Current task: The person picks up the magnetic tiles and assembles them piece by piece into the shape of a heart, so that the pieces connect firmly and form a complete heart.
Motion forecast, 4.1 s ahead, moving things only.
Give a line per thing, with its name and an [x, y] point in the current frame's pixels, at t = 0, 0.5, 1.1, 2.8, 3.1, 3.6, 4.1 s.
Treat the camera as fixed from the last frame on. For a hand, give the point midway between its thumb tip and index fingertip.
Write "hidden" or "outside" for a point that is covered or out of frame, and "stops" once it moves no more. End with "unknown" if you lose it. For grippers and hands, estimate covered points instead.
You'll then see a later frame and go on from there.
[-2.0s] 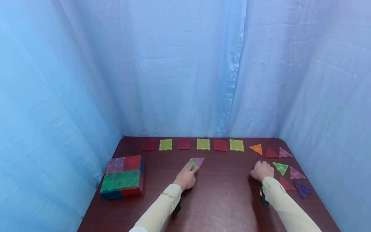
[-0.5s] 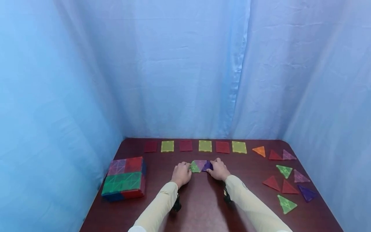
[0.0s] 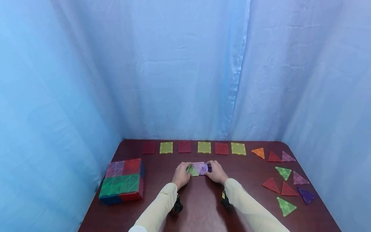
green triangle tile: [193, 171] [194, 159] [194, 160] [197, 157] [196, 163] [197, 166] [198, 161]
pink triangle tile: [199, 167] [199, 157] [199, 158] [201, 165] [202, 169] [203, 170] [203, 157]
dark purple triangle tile: [205, 169] [206, 159] [205, 160] [208, 164] [209, 167] [209, 167] [208, 160]
left hand: [195, 167] [195, 156] [193, 157] [200, 167] [201, 170] [200, 168] [199, 157]
right hand: [208, 167] [210, 157] [209, 156] unknown

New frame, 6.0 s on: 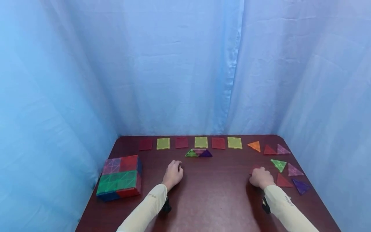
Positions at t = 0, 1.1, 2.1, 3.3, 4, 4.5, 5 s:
green triangle tile: [279, 165] [279, 165] [278, 165] [201, 171] stops
left hand: [185, 164] [197, 174] [195, 175] [197, 179] [199, 176] stops

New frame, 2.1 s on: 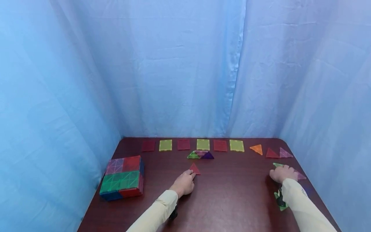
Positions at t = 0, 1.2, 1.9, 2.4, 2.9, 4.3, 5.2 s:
green triangle tile: [281, 168] [202, 173] [203, 171] [202, 170] [202, 170] [201, 170] [200, 162]
red triangle tile: [285, 185] [285, 185] [285, 185] [285, 185] hidden [208, 173] [208, 164]
left hand: [197, 176] [199, 181] [201, 177] [202, 178] [201, 177] [193, 171] [195, 161]
right hand: [276, 170] [208, 178] [206, 177] [222, 171] unknown

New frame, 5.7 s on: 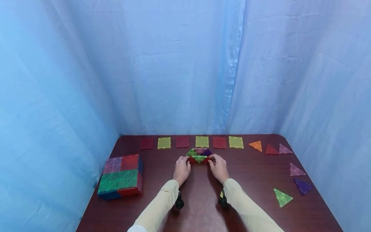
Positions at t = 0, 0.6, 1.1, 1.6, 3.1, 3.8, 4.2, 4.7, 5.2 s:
green triangle tile: [283, 198] [283, 198] [283, 198] [283, 198] [209, 177] [199, 176] [196, 177] stops
orange triangle tile: [257, 146] [257, 146] [257, 146] [257, 146] [257, 146] [257, 146] [257, 146] [255, 147] [242, 160]
left hand: [192, 158] [192, 159] [193, 160] [192, 159] [200, 175] [201, 180] [197, 180] stops
right hand: [211, 159] [212, 158] [215, 159] [245, 163] [213, 176] [207, 174] [249, 155] [252, 149] [241, 165]

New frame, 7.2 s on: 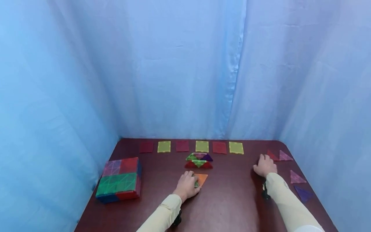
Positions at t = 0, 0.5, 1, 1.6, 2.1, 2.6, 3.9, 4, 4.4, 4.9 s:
green triangle tile: [195, 182] [195, 182] [195, 182] [194, 182] [193, 182] [193, 181] [192, 172] stops
orange triangle tile: [202, 179] [202, 179] [202, 179] [202, 179] [201, 179] [200, 177] [199, 170] stops
red triangle tile: [271, 156] [266, 157] [248, 165] [208, 182] [208, 182] [208, 181] [206, 173] stops
left hand: [202, 183] [202, 183] [202, 182] [202, 182] [197, 179] [194, 177] [193, 172] stops
right hand: [260, 159] [260, 161] [245, 169] [209, 184] [211, 180] [213, 176] [211, 170] [211, 170] [231, 164] [288, 173]

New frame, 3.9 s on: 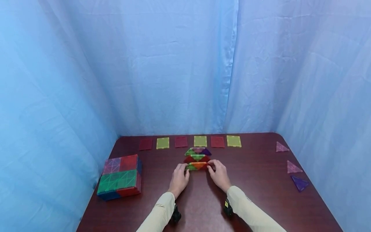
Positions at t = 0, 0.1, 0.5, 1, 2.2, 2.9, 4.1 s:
pink triangle tile: [293, 168] [293, 168] [293, 168] [293, 168] [223, 179] [200, 181] [197, 182]
left hand: [192, 166] [192, 167] [192, 166] [192, 166] [196, 182] [202, 186] [200, 185]
right hand: [210, 164] [210, 164] [229, 157] [284, 164] [227, 181] [207, 182] [289, 185]

